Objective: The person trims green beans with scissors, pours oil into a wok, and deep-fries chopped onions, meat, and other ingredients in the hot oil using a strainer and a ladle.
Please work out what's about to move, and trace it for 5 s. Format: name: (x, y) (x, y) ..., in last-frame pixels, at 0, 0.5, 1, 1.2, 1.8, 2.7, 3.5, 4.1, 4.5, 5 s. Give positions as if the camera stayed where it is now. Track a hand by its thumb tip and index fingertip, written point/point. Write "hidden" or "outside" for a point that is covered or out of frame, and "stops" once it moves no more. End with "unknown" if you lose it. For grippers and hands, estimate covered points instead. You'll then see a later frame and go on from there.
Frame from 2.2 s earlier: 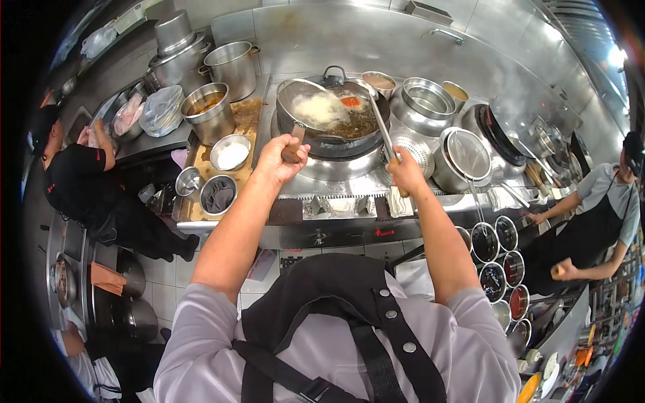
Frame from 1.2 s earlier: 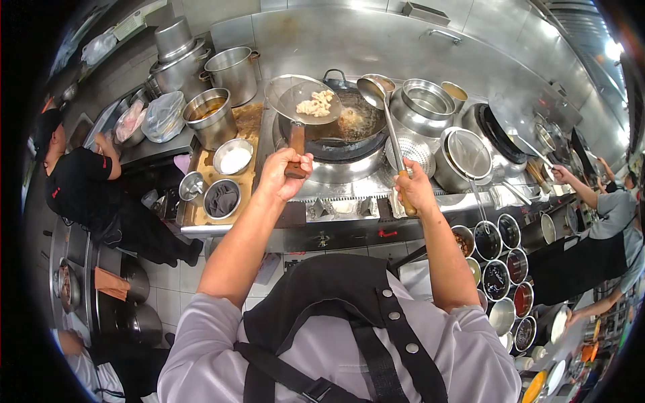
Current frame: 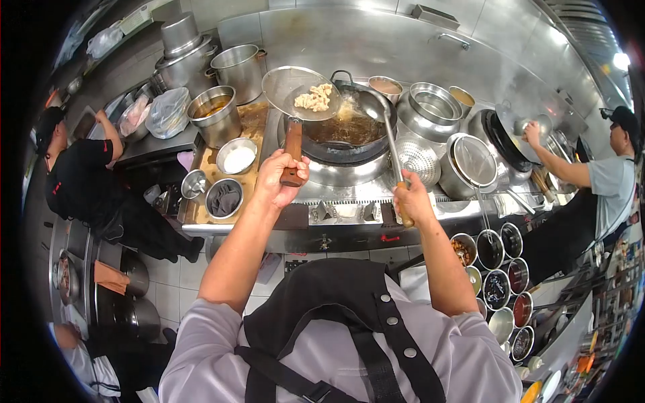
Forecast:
mesh strainer with wooden handle: (299, 96) (310, 84) (330, 90) (341, 97) (342, 96) (361, 129) (366, 136) (311, 78) (328, 90) (336, 83)
long steel ladle with wooden grip: (389, 136) (387, 104) (367, 114) (385, 93) (362, 141) outside hidden (513, 323) (407, 174) (392, 158)
batch of pale fried meat pieces: (314, 98) (330, 72) (325, 79) (344, 101) (341, 104) hidden hidden hidden hidden hidden
left hand: (294, 161)/(289, 149) (296, 176)/(309, 152) (315, 179)/(324, 151) (324, 182)/(332, 158) (317, 186)/(325, 162) (364, 180)/(374, 180) (374, 176)/(383, 172) (304, 172)/(300, 148) (302, 174)/(300, 148) (312, 187)/(304, 155)
right hand: (394, 188)/(400, 170) (398, 153)/(404, 134) (387, 171)/(390, 148) (400, 170)/(404, 145) (396, 178)/(377, 167) outside outside (433, 382)/(455, 361) (395, 250)/(412, 223) (395, 210)/(402, 186)

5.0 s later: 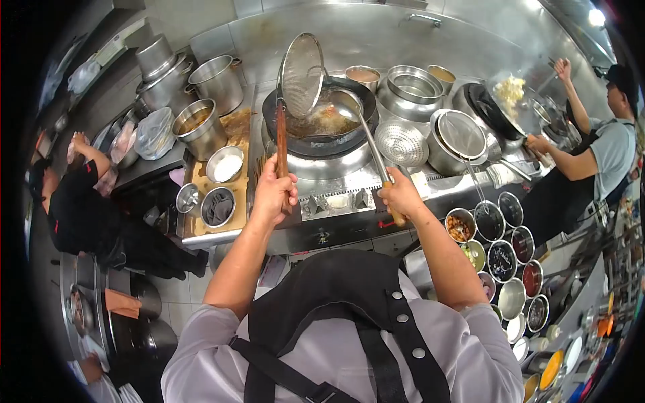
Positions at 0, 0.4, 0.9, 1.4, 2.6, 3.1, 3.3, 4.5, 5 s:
mesh strainer with wooden handle: (301, 77) (319, 89) (327, 118) (304, 121) (295, 99) (307, 77) (287, 81) (312, 102) (312, 102)
long steel ladle with wooden grip: (370, 141) (387, 117) (385, 118) (355, 115) (377, 129) (363, 126) (357, 126) (356, 108) (355, 112)
left hand: (293, 179)/(282, 151) (309, 178)/(297, 150) (261, 201)/(267, 174) (227, 194)/(238, 172) (300, 166)/(288, 154) (308, 174)/(295, 153) (298, 176)/(284, 159) (309, 224)/(297, 200) (309, 227)/(298, 203)
right hand: (381, 192)/(385, 167) (391, 154)/(392, 139) (395, 148)/(394, 136) (374, 124)/(377, 128) (393, 173)/(395, 153) (373, 154)/(375, 145) (367, 143)/(369, 139) (375, 114)/(377, 119) (371, 121)/(374, 126)

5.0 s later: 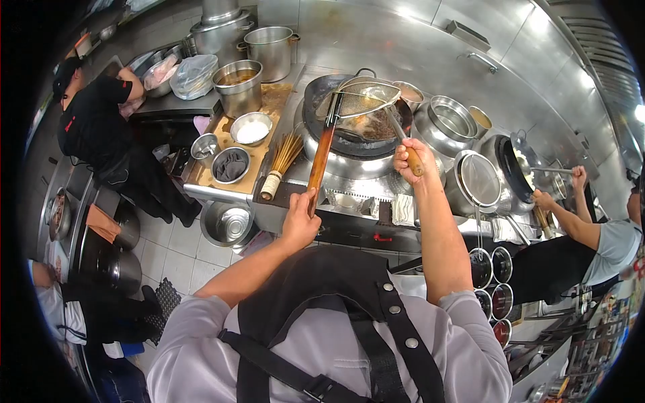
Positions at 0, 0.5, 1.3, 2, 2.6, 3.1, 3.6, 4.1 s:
mesh strainer with wooden handle: (359, 100) (359, 101) (360, 105) (358, 107) (357, 101) (348, 81) (357, 76) (342, 83)
long steel ladle with wooden grip: (394, 123) (406, 124) (397, 128) (403, 129) (397, 125) (386, 135) (423, 133) (427, 203)
left hand: (314, 213)/(312, 188) (313, 214)/(310, 189) (307, 218)/(309, 195) (306, 220)/(309, 196) (306, 218)/(307, 194) (306, 202)/(304, 178) (316, 182)/(313, 157) (320, 155)/(311, 138)
right hand: (406, 137)/(407, 141) (398, 159)/(405, 144) (412, 140)/(412, 146) (397, 163)/(402, 148) (408, 143)/(409, 141) (394, 188)/(400, 165) (417, 193)/(428, 173) (415, 247)/(428, 229)

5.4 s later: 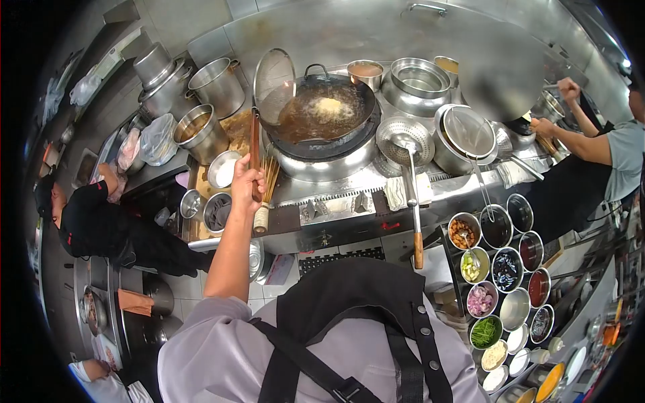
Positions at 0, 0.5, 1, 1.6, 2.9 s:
mesh strainer with wooden handle: (274, 88) (283, 90) (325, 55) (390, 53) (313, 120)
left hand: (260, 171)/(251, 153) (267, 172)/(259, 153) (315, 139)/(304, 118) (352, 156)/(344, 127) (335, 137)/(332, 137)

